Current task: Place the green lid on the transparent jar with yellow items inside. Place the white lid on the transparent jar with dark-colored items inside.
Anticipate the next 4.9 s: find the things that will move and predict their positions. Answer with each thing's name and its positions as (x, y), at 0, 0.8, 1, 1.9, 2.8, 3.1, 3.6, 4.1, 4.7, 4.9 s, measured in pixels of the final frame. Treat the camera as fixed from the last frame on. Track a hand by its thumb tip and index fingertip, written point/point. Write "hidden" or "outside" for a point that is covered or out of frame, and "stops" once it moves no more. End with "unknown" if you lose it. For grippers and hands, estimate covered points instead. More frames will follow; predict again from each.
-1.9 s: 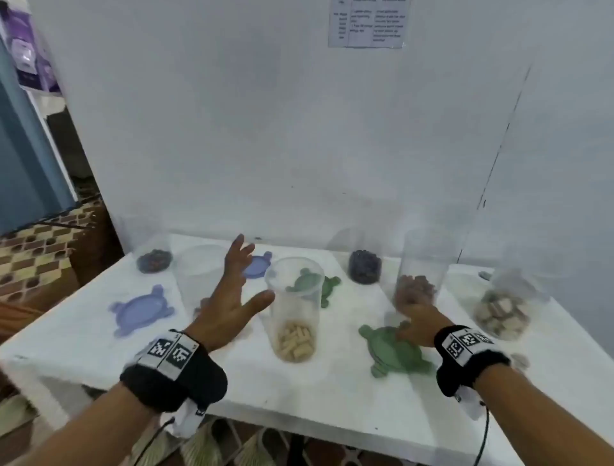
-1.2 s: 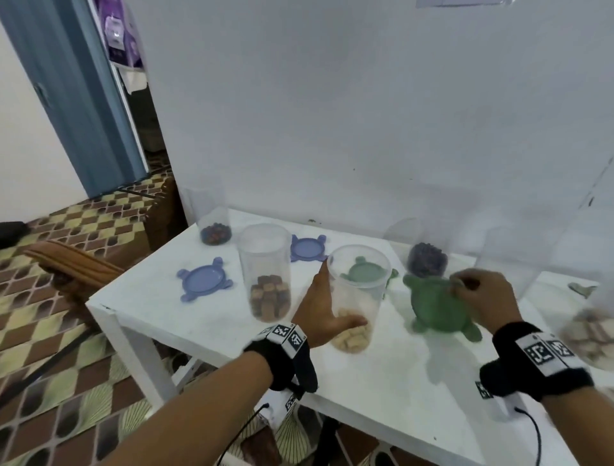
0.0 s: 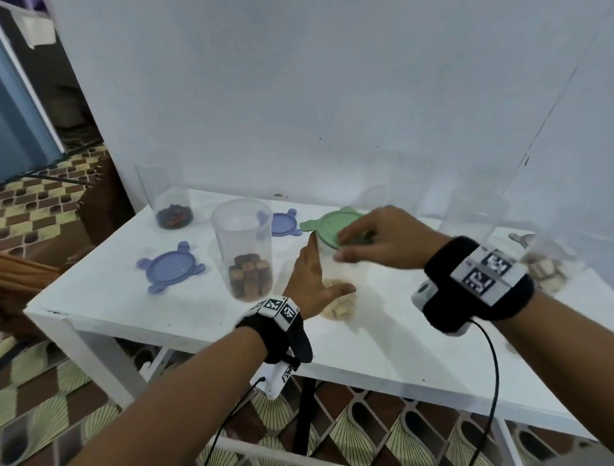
green clip lid: (337, 228) (332, 229) (336, 226) (354, 241) (353, 243) (356, 243) (365, 243) stops
clear jar with yellow pieces: (341, 277) (339, 276) (339, 274) (349, 289) (348, 291) (350, 290) stops
off-white clip lid: (539, 332) (539, 332) (539, 332) (539, 332) (539, 332) (539, 332) (539, 332) (530, 335) (532, 296) (541, 233)
clear jar with dark reddish pieces: (472, 217) (472, 217) (472, 217) (472, 217) (472, 217) (472, 217) (472, 217) (474, 236) (475, 247) (486, 249)
left hand: (357, 284)/(317, 232) (356, 284)/(319, 232) (350, 282)/(312, 231) (367, 296)/(345, 246) (365, 296)/(346, 254) (346, 359)/(328, 350) (498, 333)/(490, 304) (479, 250)/(431, 210) (484, 256)/(440, 213) (490, 264)/(451, 214)
right hand: (335, 251)/(339, 244) (338, 266)/(334, 214) (323, 258)/(338, 207) (353, 280)/(360, 226) (349, 279)/(351, 215) (349, 281)/(354, 216) (524, 313)/(525, 292) (547, 320)/(557, 314) (543, 275)/(561, 281) (554, 217)/(558, 226)

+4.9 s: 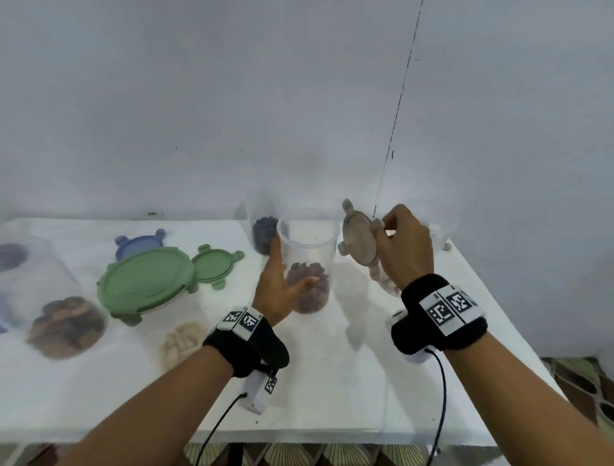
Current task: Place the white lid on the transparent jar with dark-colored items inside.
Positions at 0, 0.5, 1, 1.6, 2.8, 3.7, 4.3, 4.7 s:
off-white clip lid: (360, 238) (300, 218) (297, 226) (294, 227) (297, 227) (319, 238) (307, 240) (308, 240)
clear jar with dark reddish pieces: (309, 262) (307, 269) (306, 270) (306, 271) (306, 272) (321, 282) (316, 285) (316, 284)
left hand: (324, 276)/(285, 225) (319, 276)/(286, 231) (320, 276)/(286, 232) (318, 278)/(282, 231) (315, 280)/(279, 230) (334, 288)/(304, 248) stops
right hand: (377, 219)/(383, 227) (311, 244)/(321, 242) (306, 248)/(319, 246) (306, 258)/(306, 223) (295, 262)/(295, 200) (309, 194)/(333, 214) (317, 282)/(315, 234) (316, 278)/(308, 218)

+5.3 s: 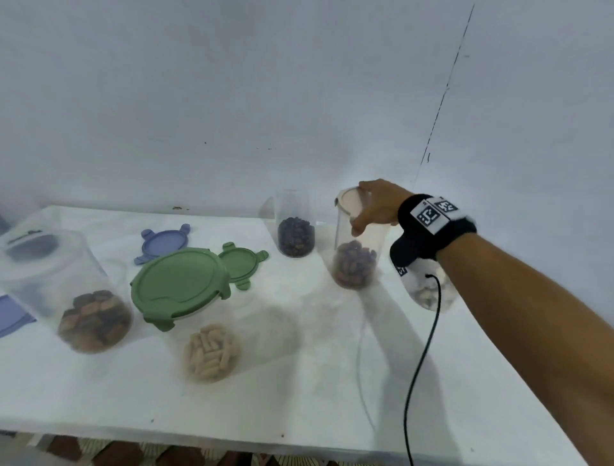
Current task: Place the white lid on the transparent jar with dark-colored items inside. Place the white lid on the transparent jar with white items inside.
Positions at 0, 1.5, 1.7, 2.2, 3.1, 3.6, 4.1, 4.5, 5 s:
green clip lid: (180, 282) hidden hidden (353, 222) stops
clear jar with yellow pieces: (200, 333) hidden hidden (348, 264) stops
off-white clip lid: hidden (449, 242) (449, 242) (449, 242) (456, 248) (484, 219) (493, 221) (502, 225) (480, 227)
clear jar with white cubes: (432, 286) (432, 286) (432, 286) (432, 286) (464, 260) (463, 260) (461, 269) stops

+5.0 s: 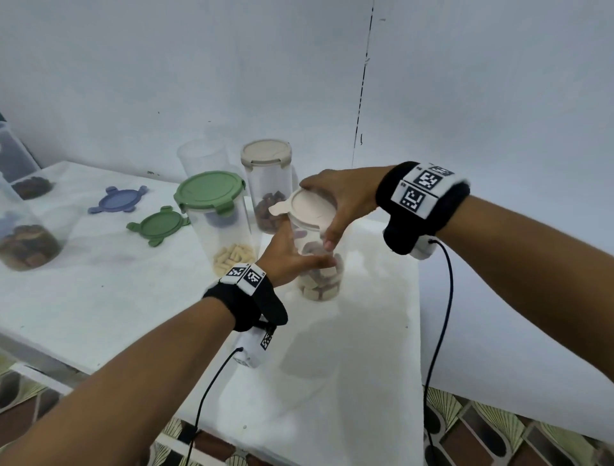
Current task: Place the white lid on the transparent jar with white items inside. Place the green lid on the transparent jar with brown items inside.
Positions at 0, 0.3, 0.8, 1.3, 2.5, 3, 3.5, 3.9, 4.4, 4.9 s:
off-white clip lid: (312, 208) (309, 207) (320, 198) (330, 203) hidden (325, 156) stops
clear jar with white cubes: (320, 257) (318, 256) (326, 249) (329, 253) hidden (329, 205) (329, 205) hidden hidden hidden
green clip lid: (159, 225) (159, 225) (159, 225) (159, 225) (159, 225) (159, 225) (159, 225) (155, 225) (137, 242) (136, 261)
clear jar with brown cubes: (19, 228) (19, 228) (19, 228) (19, 228) (19, 228) (19, 228) (19, 228) outside (6, 220) (18, 221)
left hand: (339, 255)/(312, 209) (337, 256)/(310, 210) (325, 248)/(300, 220) (335, 262)/(313, 213) unknown
right hand: (321, 250)/(306, 195) (320, 243)/(303, 192) (298, 202)/(342, 202) (339, 237)/(324, 170) unknown

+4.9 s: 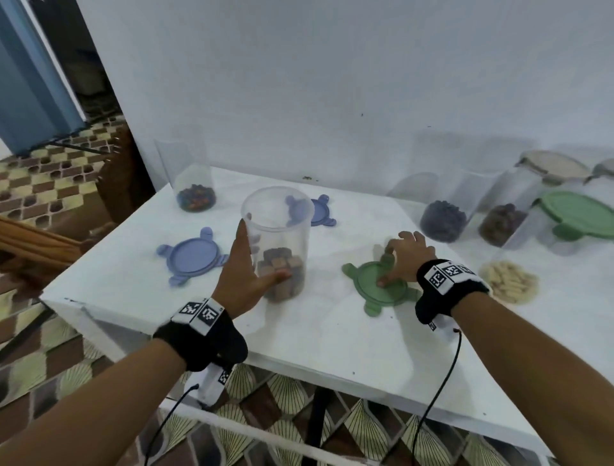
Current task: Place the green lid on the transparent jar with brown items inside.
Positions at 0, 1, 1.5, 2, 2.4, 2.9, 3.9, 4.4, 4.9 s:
green clip lid: (381, 283) (265, 199) (271, 208) (269, 207) (269, 206) (268, 208) (269, 218) (278, 219) hidden
clear jar with brown cubes: (279, 245) (282, 250) (286, 253) (283, 255) (284, 254) (286, 258) (285, 267) (284, 271) hidden
left hand: (292, 272)/(250, 214) (293, 272)/(256, 213) (293, 272)/(253, 217) (292, 273)/(256, 217) (292, 272)/(256, 218) (311, 279)/(258, 223) (295, 280)/(269, 224) (283, 296)/(262, 233) unknown
right hand: (377, 285)/(389, 255) (278, 227)/(292, 224) (262, 210)/(261, 179) (281, 252)/(265, 192) (276, 248)/(265, 189) (239, 229)/(286, 203) (270, 264)/(266, 197) (272, 266)/(272, 199) unknown

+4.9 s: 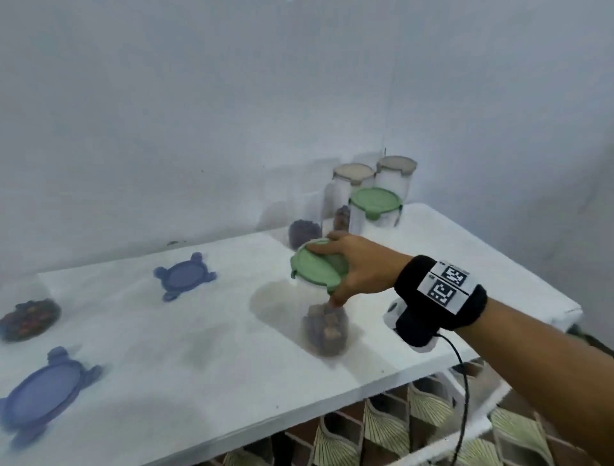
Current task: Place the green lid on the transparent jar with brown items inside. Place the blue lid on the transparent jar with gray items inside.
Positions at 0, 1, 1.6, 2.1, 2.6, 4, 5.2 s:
blue clip lid: (185, 276) (185, 276) (185, 276) (185, 276) (185, 276) hidden (69, 233)
clear jar with dark gray pieces: (306, 219) (306, 219) (306, 219) hidden hidden (113, 281) (137, 286)

